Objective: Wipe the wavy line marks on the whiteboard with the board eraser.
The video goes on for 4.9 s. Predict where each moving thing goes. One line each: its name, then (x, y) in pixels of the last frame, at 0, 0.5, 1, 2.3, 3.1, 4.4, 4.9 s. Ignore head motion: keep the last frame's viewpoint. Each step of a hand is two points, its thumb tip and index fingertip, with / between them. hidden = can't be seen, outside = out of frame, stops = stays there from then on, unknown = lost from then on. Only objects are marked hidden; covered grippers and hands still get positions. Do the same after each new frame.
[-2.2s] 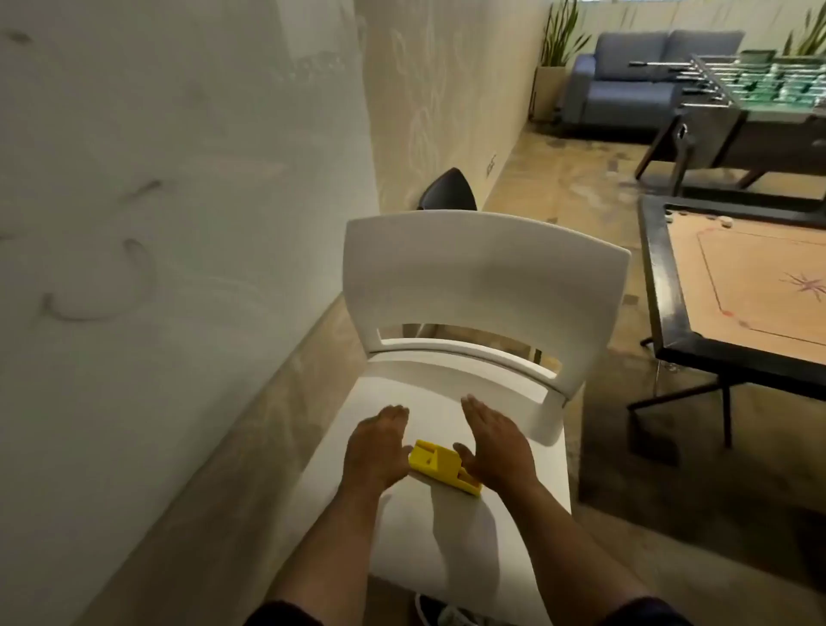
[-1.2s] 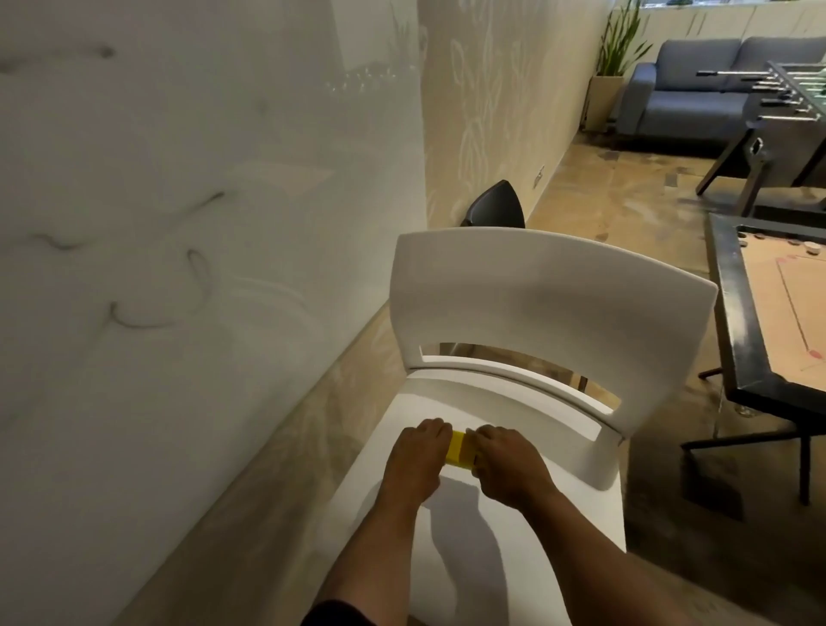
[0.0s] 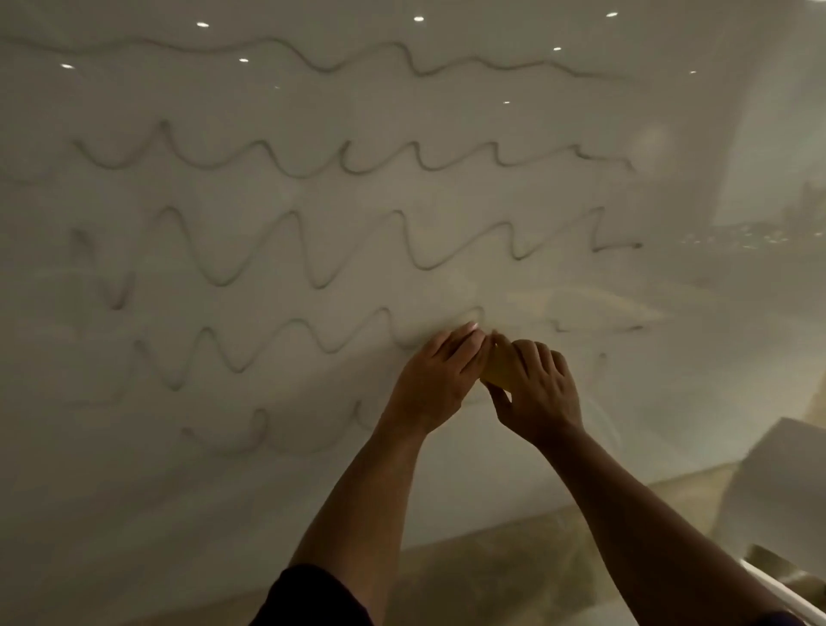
yellow board eraser: (501, 364) (389, 330) (247, 295) (112, 314) (97, 315) (100, 408) (108, 415)
left hand: (459, 363)/(482, 336) (320, 349)/(295, 301) (118, 320)/(63, 274) (38, 312)/(7, 255) (30, 313)/(2, 257) (12, 354)/outside (14, 356)/outside
right hand: (490, 376)/(505, 334) (390, 340)/(394, 305) (264, 305)/(242, 265) (136, 313)/(76, 293) (132, 306)/(84, 296) (104, 427)/(70, 405) (99, 449)/(79, 434)

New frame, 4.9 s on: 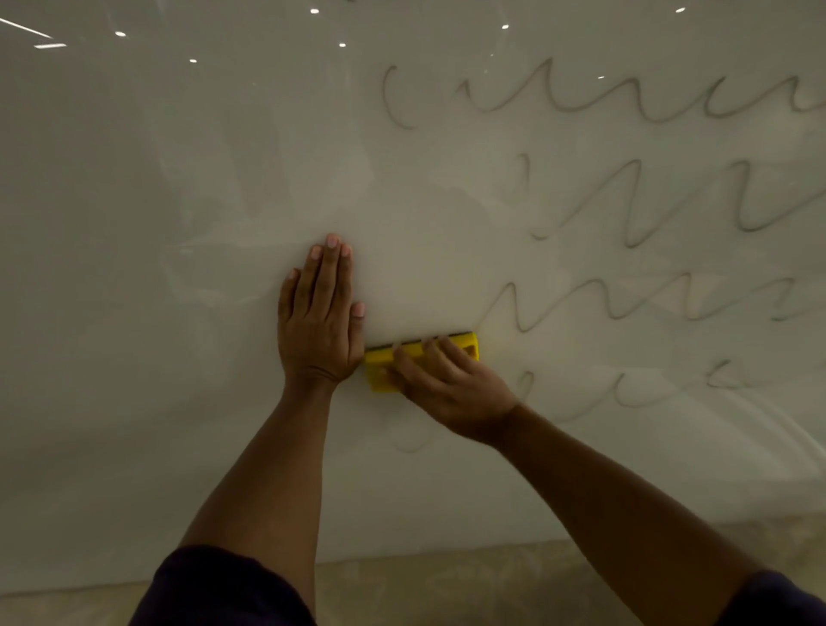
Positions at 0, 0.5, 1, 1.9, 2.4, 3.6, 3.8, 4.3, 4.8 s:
yellow board eraser: (421, 361) (403, 402) (438, 376) (455, 389) (504, 361) (525, 377) (531, 315) (596, 304) (581, 281)
left hand: (350, 298)/(331, 246) (350, 298)/(330, 246) (351, 300)/(331, 247) (355, 295)/(331, 246) (439, 289)/(418, 239) (449, 288)/(431, 238) (449, 287)/(431, 238) (453, 290)/(438, 239) (481, 301)/(473, 250)
right hand: (409, 393)/(389, 377) (398, 421)/(380, 412) (433, 398)/(415, 388) (460, 397)/(438, 400) (521, 358)/(486, 349) (533, 382)/(509, 370) (530, 339)/(516, 310) (586, 325)/(591, 299) (564, 309)/(568, 274)

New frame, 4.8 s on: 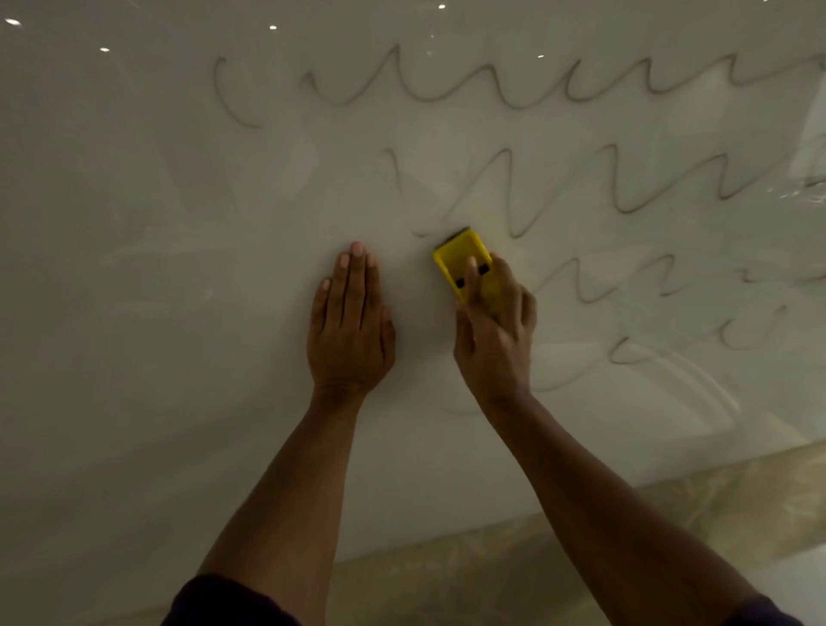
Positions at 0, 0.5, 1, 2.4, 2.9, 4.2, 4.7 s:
yellow board eraser: (471, 275) (435, 328) (512, 319) (484, 402) (577, 359) (561, 296) (649, 339)
left hand: (373, 304)/(355, 253) (365, 310)/(348, 258) (380, 321)/(364, 275) (414, 344)/(412, 298) (453, 338)/(456, 286) (491, 304)/(495, 251) (495, 301)/(493, 251)
right hand: (459, 305)/(457, 269) (445, 338)/(418, 319) (517, 339)/(519, 306) (502, 412)/(496, 387) (558, 378)/(581, 345) (567, 314)/(569, 283) (631, 357)/(651, 325)

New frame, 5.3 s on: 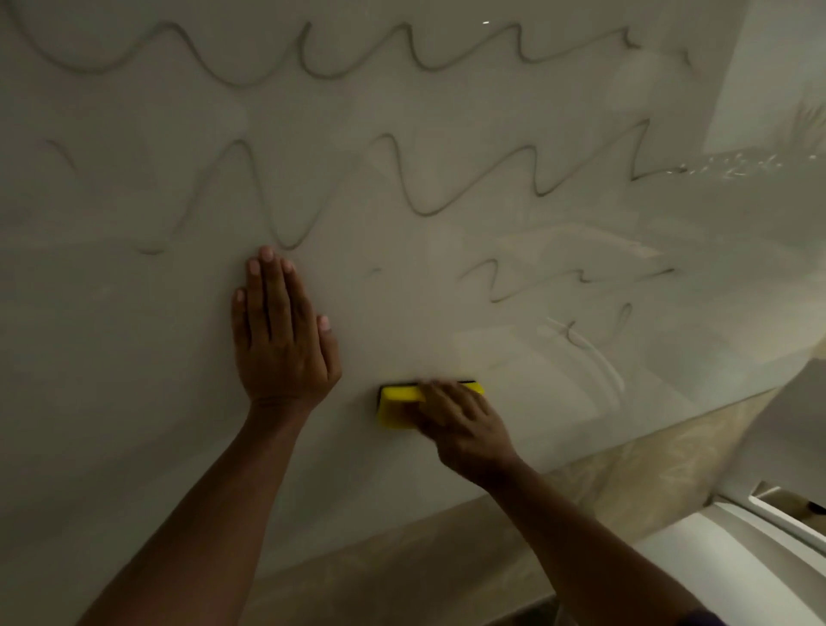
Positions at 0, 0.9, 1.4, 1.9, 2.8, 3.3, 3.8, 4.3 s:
yellow board eraser: (429, 404) (447, 286) (557, 309) (516, 279) (548, 359) (511, 337) (612, 292) (602, 292)
left hand: (311, 312)/(267, 264) (319, 316)/(283, 265) (370, 317)/(366, 264) (412, 305)/(409, 253) (444, 298)/(451, 244) (508, 276)/(527, 223) (508, 271)/(527, 217) (514, 275)/(532, 218)
right hand: (429, 414)/(409, 399) (444, 314)/(452, 280) (531, 322)/(567, 298) (502, 300)/(521, 268) (527, 374)/(556, 347) (510, 352)/(526, 321) (588, 302)/(629, 282) (580, 306)/(613, 279)

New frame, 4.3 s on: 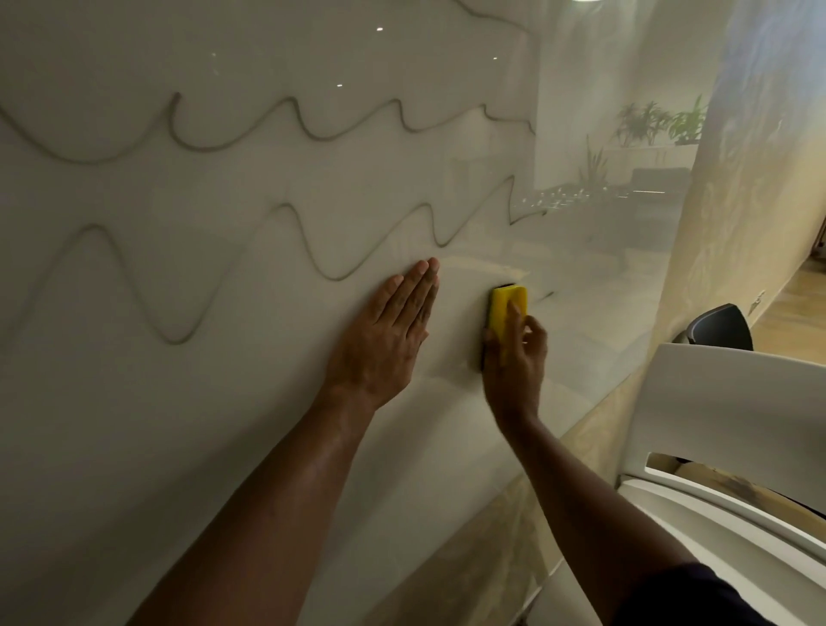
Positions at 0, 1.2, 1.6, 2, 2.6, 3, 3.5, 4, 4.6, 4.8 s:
yellow board eraser: (506, 323) (484, 383) (540, 356) (544, 304) (558, 327) (487, 386) (553, 311) (537, 219) (485, 211) (454, 227)
left hand: (432, 324)/(439, 269) (451, 330)/(461, 278) (459, 317)/(481, 270) (482, 310)/(503, 263) (496, 310)/(513, 264) (490, 308)/(512, 264) (481, 304)/(503, 257) (466, 295)/(486, 244) (407, 329)/(429, 277) (397, 338)/(416, 292)
right hand: (490, 339)/(512, 310) (475, 398)/(486, 367) (525, 363)/(553, 341) (536, 316)/(560, 287) (550, 326)/(577, 309) (476, 394)/(496, 358) (553, 297)/(579, 291) (525, 222)/(555, 186) (480, 230)/(499, 189) (450, 249)/(460, 209)

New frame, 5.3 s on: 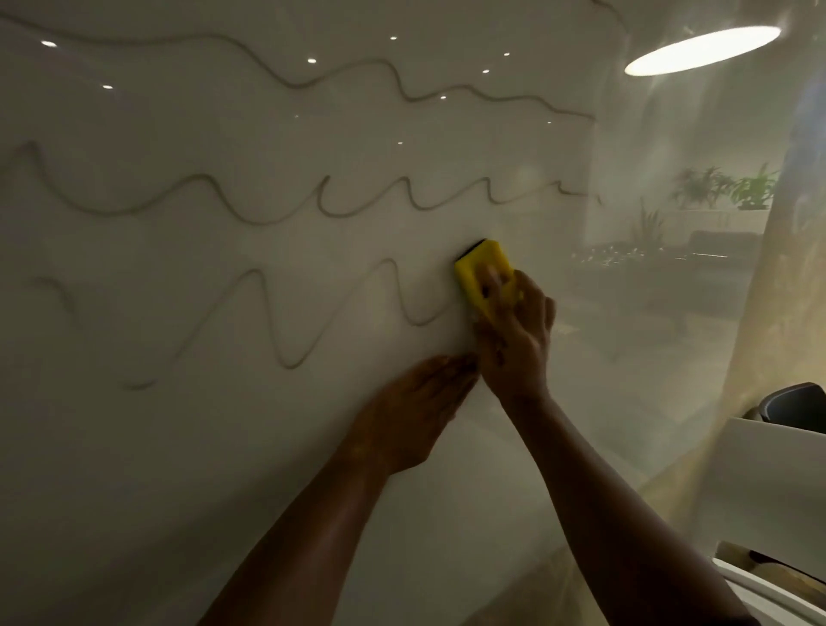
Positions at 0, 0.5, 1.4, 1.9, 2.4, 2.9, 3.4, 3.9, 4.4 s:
yellow board eraser: (490, 285) (570, 292) (481, 289) (410, 287) (318, 343) (264, 306) (229, 282) (98, 369) (122, 295)
left hand: (451, 421)/(474, 384) (429, 403)/(431, 347) (406, 413)/(398, 353) (386, 424)/(380, 367) (325, 455)/(327, 398) (289, 473)/(289, 422) (263, 480)/(264, 423) (249, 484)/(250, 436) (182, 486)/(180, 418)
right hand: (482, 310)/(490, 274) (551, 303)/(583, 281) (459, 309)/(476, 273) (405, 314)/(407, 275) (340, 357)/(314, 322) (253, 362)/(219, 321) (236, 324)/(192, 281) (146, 362)/(54, 339) (167, 326)/(69, 300)

